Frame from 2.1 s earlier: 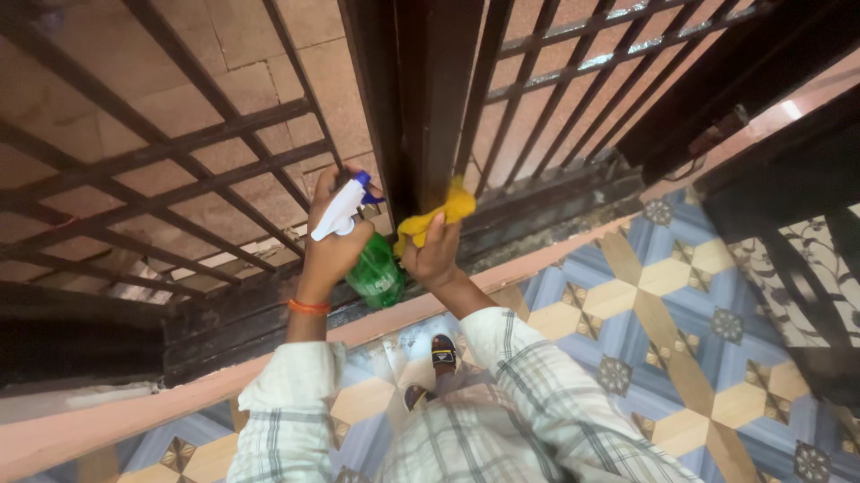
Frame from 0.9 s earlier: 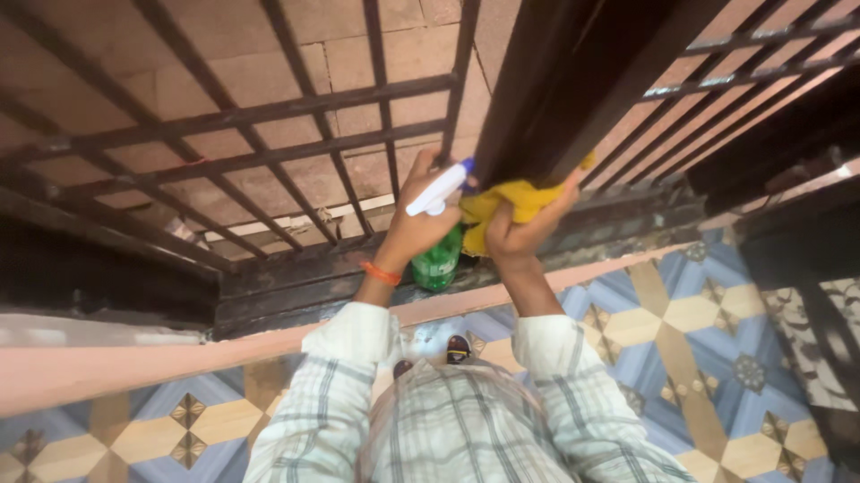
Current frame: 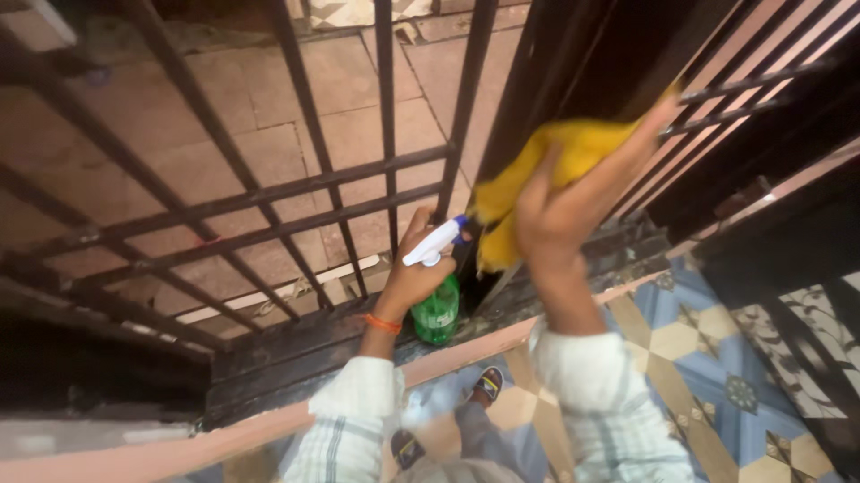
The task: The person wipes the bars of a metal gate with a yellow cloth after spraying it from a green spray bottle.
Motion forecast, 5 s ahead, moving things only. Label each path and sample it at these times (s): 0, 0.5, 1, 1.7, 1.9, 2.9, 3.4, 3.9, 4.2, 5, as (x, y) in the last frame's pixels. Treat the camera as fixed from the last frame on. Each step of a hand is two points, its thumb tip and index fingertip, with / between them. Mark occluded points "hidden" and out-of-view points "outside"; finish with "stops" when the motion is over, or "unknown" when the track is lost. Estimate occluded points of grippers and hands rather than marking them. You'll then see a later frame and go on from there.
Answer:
green spray bottle: (435, 295) (433, 300) (435, 300) (435, 293) (436, 291) (424, 313) (423, 310) (434, 302) (441, 306) (454, 283)
yellow cloth: (544, 172) (490, 270) (543, 150) (485, 267) (481, 285) (492, 249) (470, 313) (473, 312) (535, 219) (500, 279)
left hand: (448, 261)/(460, 238) (446, 263)/(463, 240) (450, 263)/(449, 227) (441, 263)/(458, 237) (444, 261)/(458, 236) (437, 272)/(444, 247) (437, 273)/(451, 247) (453, 258)/(463, 235) (460, 259)/(464, 243) (465, 258)/(470, 217)
right hand: (557, 138)/(659, 125) (487, 264)/(539, 250) (572, 102)/(697, 67) (481, 261)/(538, 253) (471, 281)/(520, 268) (496, 229)/(572, 219) (465, 308)/(507, 291) (476, 308)/(499, 281) (533, 192)/(623, 169) (504, 285)/(546, 265)

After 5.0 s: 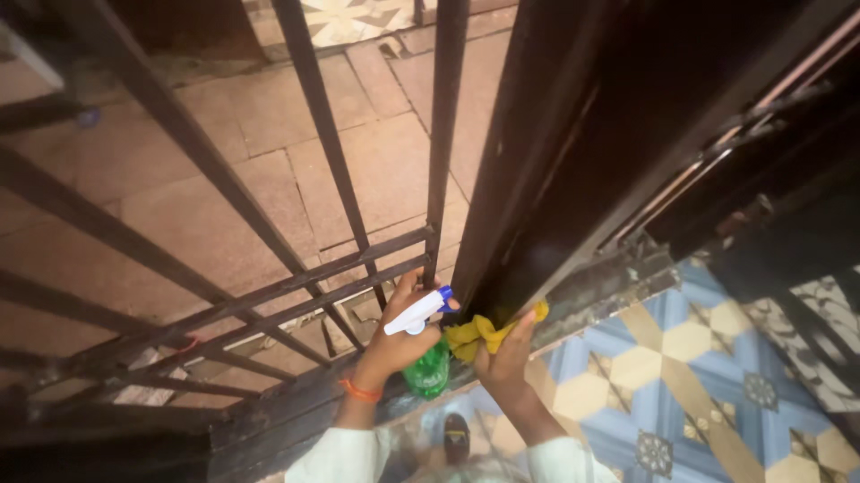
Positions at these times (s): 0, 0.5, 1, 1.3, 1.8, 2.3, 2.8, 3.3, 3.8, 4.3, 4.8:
green spray bottle: (425, 357) (400, 371) (385, 374) (375, 379) (343, 396) (336, 399) (324, 410) (326, 409) (326, 415) (313, 423) (308, 422)
yellow cloth: (481, 334) (523, 209) (489, 238) (484, 262) (513, 220) (472, 295) (470, 232) (469, 301) (456, 332) (450, 362) (433, 355)
left hand: (437, 326)/(439, 279) (421, 344)/(422, 273) (408, 346)/(414, 269) (402, 354)/(417, 274) (360, 365)/(375, 333) (349, 388)/(363, 361) (340, 405)/(361, 374) (325, 399)/(334, 372) (318, 403)/(326, 371) (311, 411)/(322, 376) (313, 407)/(320, 380)
right hand: (487, 337)/(529, 320) (466, 220)/(495, 178) (445, 257)/(460, 247) (450, 262)/(456, 232) (473, 247)/(477, 215) (443, 316)/(447, 291) (476, 227)/(474, 167) (447, 324)/(453, 295) (428, 351)/(434, 325) (445, 390)/(452, 350) (413, 380)/(427, 341)

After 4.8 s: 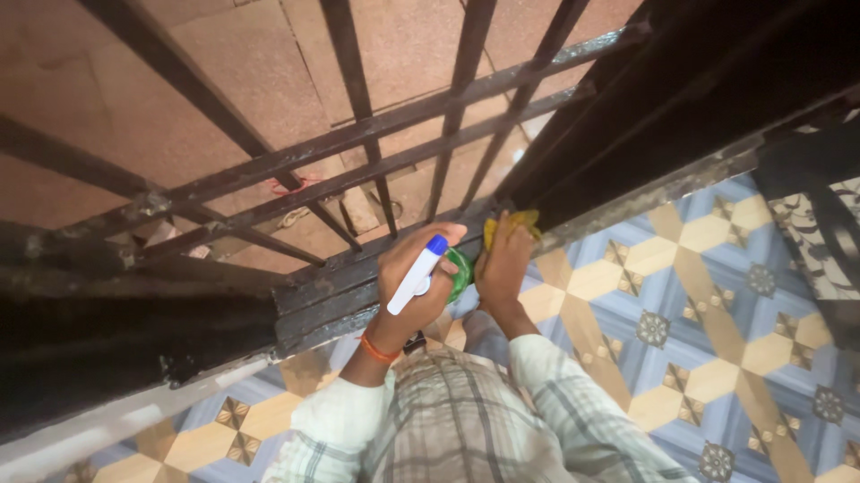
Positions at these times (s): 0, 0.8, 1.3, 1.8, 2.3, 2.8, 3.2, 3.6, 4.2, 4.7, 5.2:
green spray bottle: (438, 276) (437, 278) (448, 276) (439, 260) (432, 270) (428, 277) (421, 286) (368, 316) (375, 316) (395, 303) (407, 285)
yellow cloth: (511, 227) (491, 264) (497, 263) (486, 266) (490, 245) (482, 284) (483, 282) (437, 281) (431, 297) (571, 170) (526, 152)
left hand: (438, 263)/(452, 234) (438, 268)/(455, 236) (461, 262)/(482, 233) (449, 250)/(470, 216) (431, 259)/(447, 224) (422, 262)/(432, 233) (416, 272)/(425, 240) (379, 296)/(386, 259) (373, 284)/(380, 247) (400, 272)/(413, 235) (418, 275)/(419, 237)
right hand: (486, 251)/(508, 211) (501, 241)/(511, 200) (505, 254)/(516, 202) (492, 253)/(495, 207) (492, 246)/(500, 203) (481, 261)/(470, 221) (479, 252)/(471, 222) (429, 301)/(416, 241) (438, 309)/(422, 258) (562, 204)/(606, 137) (543, 143)/(573, 95)

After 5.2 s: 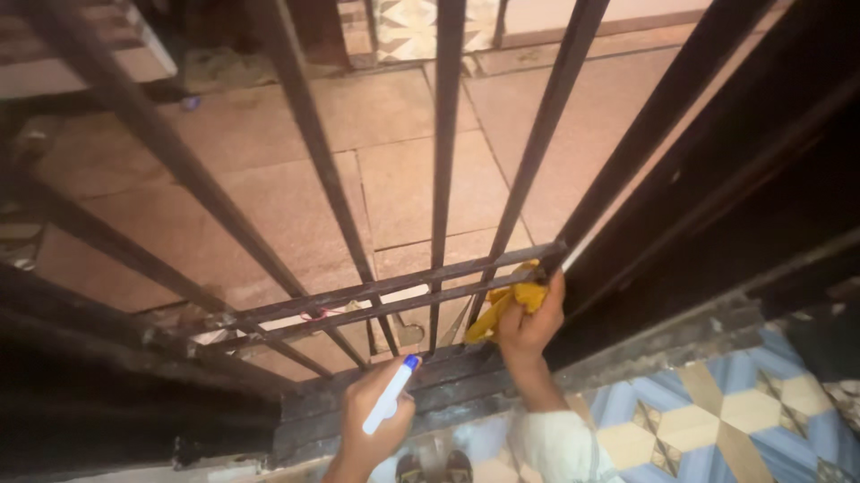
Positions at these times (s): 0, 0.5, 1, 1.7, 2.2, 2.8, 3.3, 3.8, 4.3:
green spray bottle: (390, 400) (406, 409) (440, 410) (436, 413) (437, 412) (436, 429) (437, 432) (428, 429) (428, 426)
yellow cloth: (511, 299) (495, 335) (532, 283) (489, 337) (511, 301) (563, 267) (534, 265) (613, 166) (608, 147)
left hand: (402, 393)/(408, 358) (401, 381)/(406, 345) (442, 389)/(456, 352) (435, 387)/(442, 353) (450, 401)/(456, 365) (447, 414)/(458, 379) (451, 415)/(462, 382) (429, 403)/(437, 370) (430, 397)/(437, 364)
right hand: (526, 294)/(550, 261) (505, 333)/(518, 310) (537, 282)/(582, 249) (496, 333)/(503, 309) (518, 287)/(551, 247) (546, 259)/(638, 231) (554, 238)/(598, 199) (615, 150)/(756, 79) (611, 143)/(742, 63)

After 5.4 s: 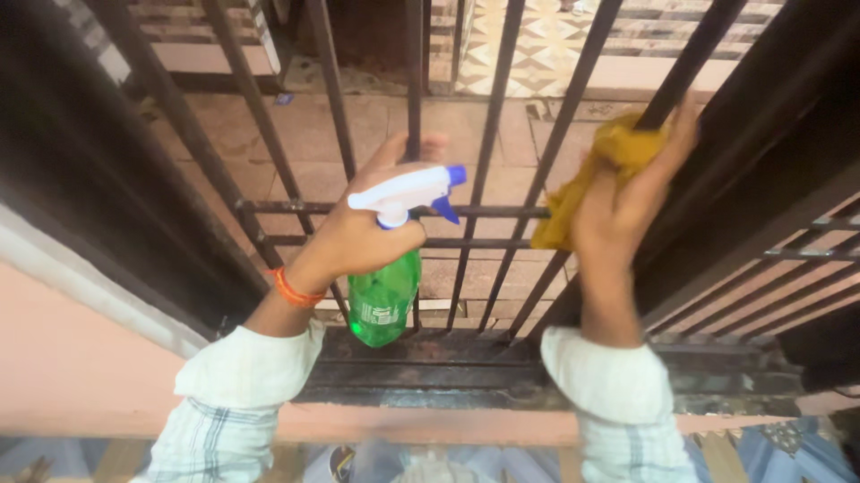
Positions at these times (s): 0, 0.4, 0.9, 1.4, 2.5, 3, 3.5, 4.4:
green spray bottle: (386, 268) (401, 272) (397, 269) (394, 269) (394, 273) (387, 275) (392, 277) (381, 300)
yellow cloth: (598, 168) (645, 113) (611, 229) (524, 188) (546, 131) (504, 206) (518, 172) (493, 183)
left hand: (412, 226)/(435, 150) (414, 229)/(428, 177) (424, 225)/(444, 181) (420, 230)/(429, 206) (424, 231)/(442, 194) (418, 231)/(438, 189) (412, 245)/(433, 212) (419, 263)/(434, 233)
right hand: (605, 160)/(677, 112) (650, 116)/(731, 48) (587, 196)/(666, 165) (523, 174)/(562, 138) (583, 69)/(630, 2) (513, 181)/(550, 153) (536, 115)/(569, 89) (485, 170)/(527, 117)

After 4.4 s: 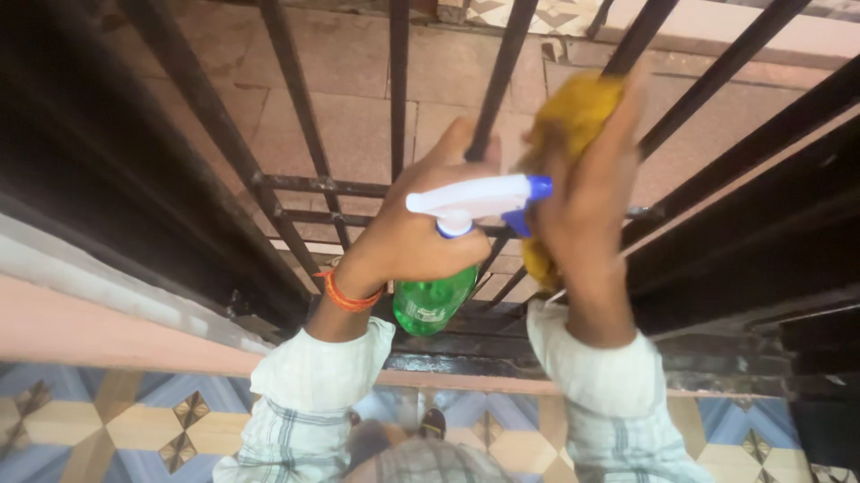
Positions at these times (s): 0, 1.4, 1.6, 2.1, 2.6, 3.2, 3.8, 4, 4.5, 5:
green spray bottle: (438, 268) (376, 263) (374, 261) (390, 242) (390, 247) (400, 243) (394, 237) (399, 246) (395, 241) (404, 253)
yellow cloth: (567, 141) (650, 134) (659, 143) (631, 157) (618, 172) (604, 103) (544, 175) (604, 121) (548, 167) (584, 124)
left hand: (481, 229)/(507, 197) (379, 225)/(394, 197) (380, 219)/(403, 163) (389, 208)/(403, 167) (392, 211)/(404, 159) (399, 205)/(408, 147) (392, 200)/(400, 143) (396, 207)/(410, 158) (393, 203)/(407, 153) (399, 211)/(414, 164)
right hand: (561, 126)/(624, 65) (705, 88)/(779, 38) (730, 81)/(819, 30) (689, 104)/(748, 61) (665, 116)/(699, 87) (649, 44)/outside (560, 139)/(597, 108) (661, 63)/outside (560, 136)/(608, 102) (664, 20)/outside

